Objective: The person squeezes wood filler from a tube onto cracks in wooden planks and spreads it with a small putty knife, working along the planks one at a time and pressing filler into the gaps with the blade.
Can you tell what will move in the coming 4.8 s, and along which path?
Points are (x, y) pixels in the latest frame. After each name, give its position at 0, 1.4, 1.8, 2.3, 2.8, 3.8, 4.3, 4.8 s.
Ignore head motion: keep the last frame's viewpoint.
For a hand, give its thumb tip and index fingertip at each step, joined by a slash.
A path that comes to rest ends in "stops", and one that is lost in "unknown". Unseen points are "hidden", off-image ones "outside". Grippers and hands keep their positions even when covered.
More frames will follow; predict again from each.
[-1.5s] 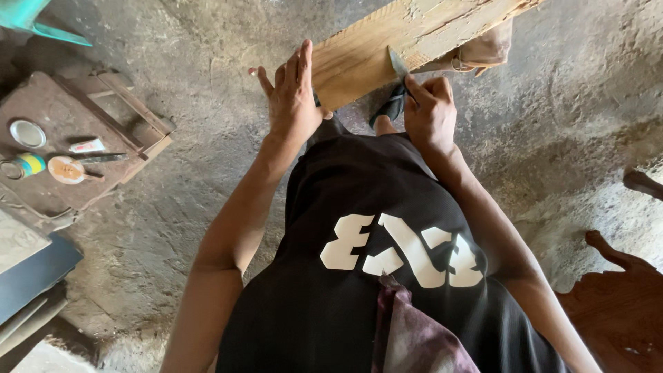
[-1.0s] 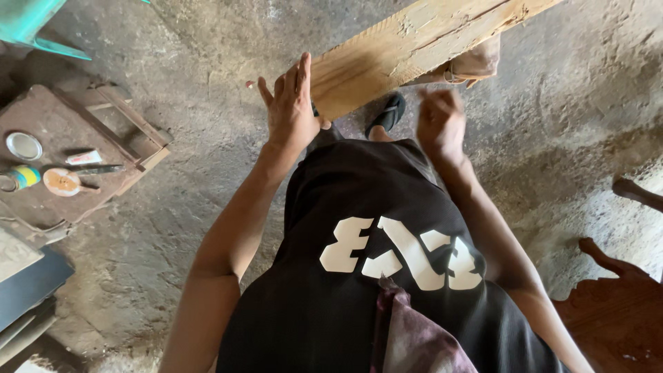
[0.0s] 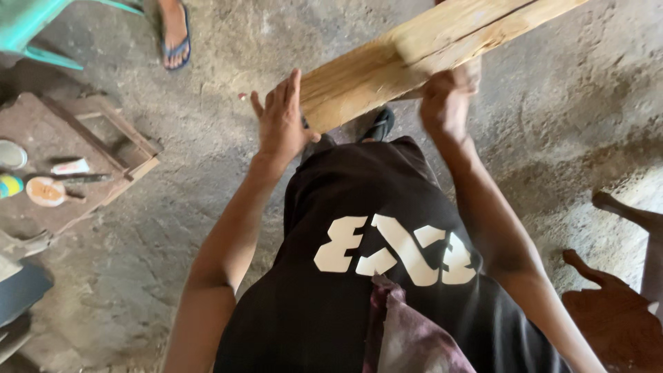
small putty knife with dark handle: (416, 68) outside outside (338, 24) (336, 2) (338, 22) (301, 50) (294, 43)
long cracked wooden plank: (430, 47) outside stops
left hand: (321, 139)/(293, 69) (360, 131)/(350, 109) (354, 147)/(348, 133) (343, 184)/(329, 179) (329, 198)/(316, 193) (371, 196)/(356, 197) (374, 195)/(360, 197) (375, 202)/(361, 205)
right hand: (430, 78)/(426, 74) outside outside (360, 16)/(348, 17) outside (346, 15)/(331, 21) (323, 36)/(309, 42) (322, 31)/(303, 35)

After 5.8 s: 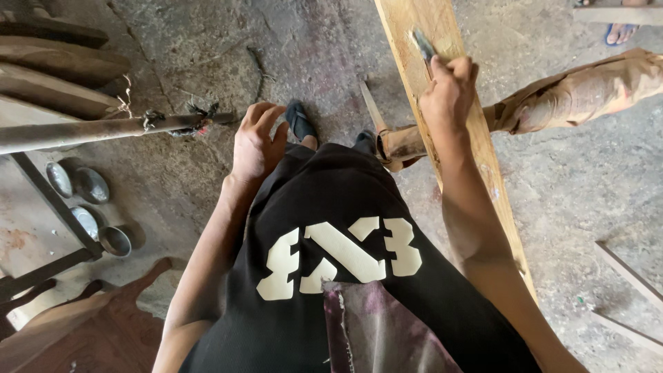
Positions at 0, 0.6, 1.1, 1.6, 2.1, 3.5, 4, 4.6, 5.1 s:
small putty knife with dark handle: (428, 52) (422, 69) (431, 69) (423, 50) (435, 55) (453, 103) (459, 121) (498, 191) (492, 314)
left hand: (285, 125)/(283, 108) (285, 127)/(283, 111) (287, 129)/(286, 112) (288, 128)/(286, 113) (288, 128)/(287, 112) (292, 129)/(291, 112) (301, 127)/(302, 110) (319, 129)/(306, 135) (358, 181)/(353, 178)
right hand: (438, 75)/(441, 61) (436, 87)/(430, 72) (445, 97)/(440, 80) (430, 79)/(429, 56) (448, 82)/(445, 64) (465, 122)/(463, 104) (459, 144)/(458, 129) (492, 211)/(496, 201) (481, 333)/(489, 326)

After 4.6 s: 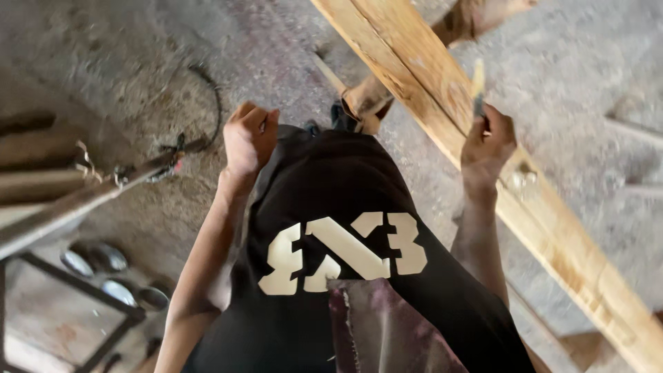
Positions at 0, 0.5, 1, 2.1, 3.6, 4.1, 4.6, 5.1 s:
small putty knife with dark handle: (479, 98) (520, 224) (519, 191) (452, 117) (431, 90) (432, 80) (425, 64) (429, 78)
left hand: (276, 111)/(265, 123) (336, 147)/(330, 146) (386, 173)/(390, 164) (346, 185)/(345, 178) (312, 200)/(307, 193) (304, 205)/(298, 199) stops
right hand: (480, 121)/(480, 109) (516, 246)/(521, 236) (534, 204)/(527, 198) (467, 126)/(461, 114) (458, 89)/(445, 84) (459, 81)/(445, 76) (449, 73)/(437, 66) (458, 78)/(441, 74)

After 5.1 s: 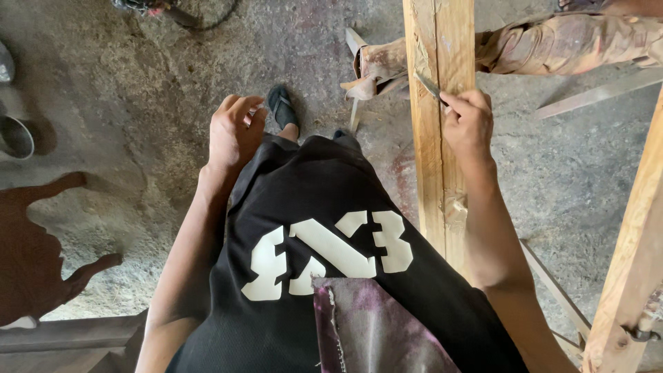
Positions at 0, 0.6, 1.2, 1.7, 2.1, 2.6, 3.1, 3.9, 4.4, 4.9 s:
small putty knife with dark handle: (433, 89) (454, 68) (450, 70) (436, 102) (441, 98) (438, 89) (433, 48) (468, 45) (429, 65) (441, 58)
left hand: (262, 111)/(261, 101) (261, 110)/(260, 100) (264, 116)/(262, 105) (273, 116)/(273, 106) (277, 111)/(277, 100) (275, 121)/(274, 111) (276, 116)/(276, 107) (258, 122)/(258, 113) (267, 110)/(267, 99) (269, 114)/(268, 103)
right hand: (453, 105)/(444, 91) (464, 88)/(461, 68) (471, 72)/(457, 73) (445, 125)/(442, 111) (456, 117)/(450, 103) (467, 108)/(453, 98) (460, 57)/(448, 51) (492, 47)/(482, 42) (436, 92)/(434, 75) (464, 84)/(452, 68)

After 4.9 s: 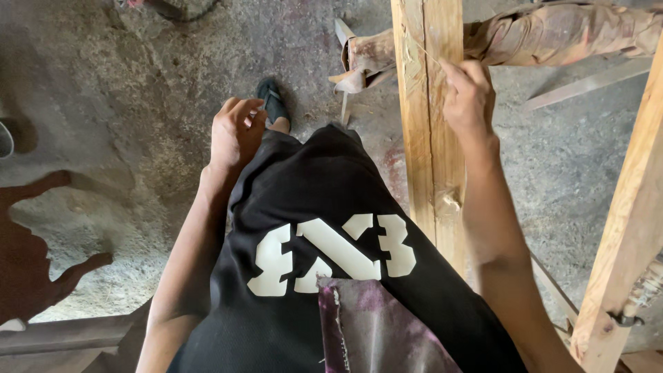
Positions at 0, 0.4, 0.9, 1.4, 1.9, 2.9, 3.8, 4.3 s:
small putty knife with dark handle: (431, 56) (456, 30) (447, 41) (436, 53) (494, 94) (468, 210) (447, 215) (455, 259)
left hand: (262, 112)/(261, 102) (270, 100)/(271, 89) (271, 103)/(273, 94) (272, 103)/(272, 90) (273, 101)/(272, 100) (310, 153)/(312, 154) (329, 203)/(328, 202) (404, 171)/(392, 148)
right hand: (453, 82)/(442, 67) (471, 46)/(465, 35) (470, 59)/(463, 48) (454, 64)/(447, 54) (501, 109)/(499, 100) (483, 231)/(480, 221) (463, 221)/(456, 216) (458, 275)/(464, 260)

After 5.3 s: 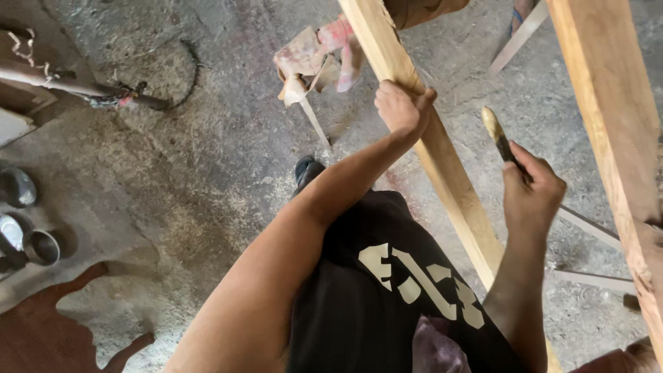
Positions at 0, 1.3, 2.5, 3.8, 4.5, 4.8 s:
small putty knife with dark handle: (502, 145) (389, 32) (384, 47) (382, 42) (392, 71) (390, 55)
long cracked wooden plank: (445, 171) (416, 120) (411, 114) (410, 114) (418, 128) (413, 123)
left hand: (435, 88)/(395, 85) outside outside outside outside outside
right hand: (509, 166)/(516, 143) (398, 60)/(396, 40) (389, 83)/(389, 59) (386, 70)/(383, 47) (398, 88)/(397, 74) (394, 88)/(396, 65)

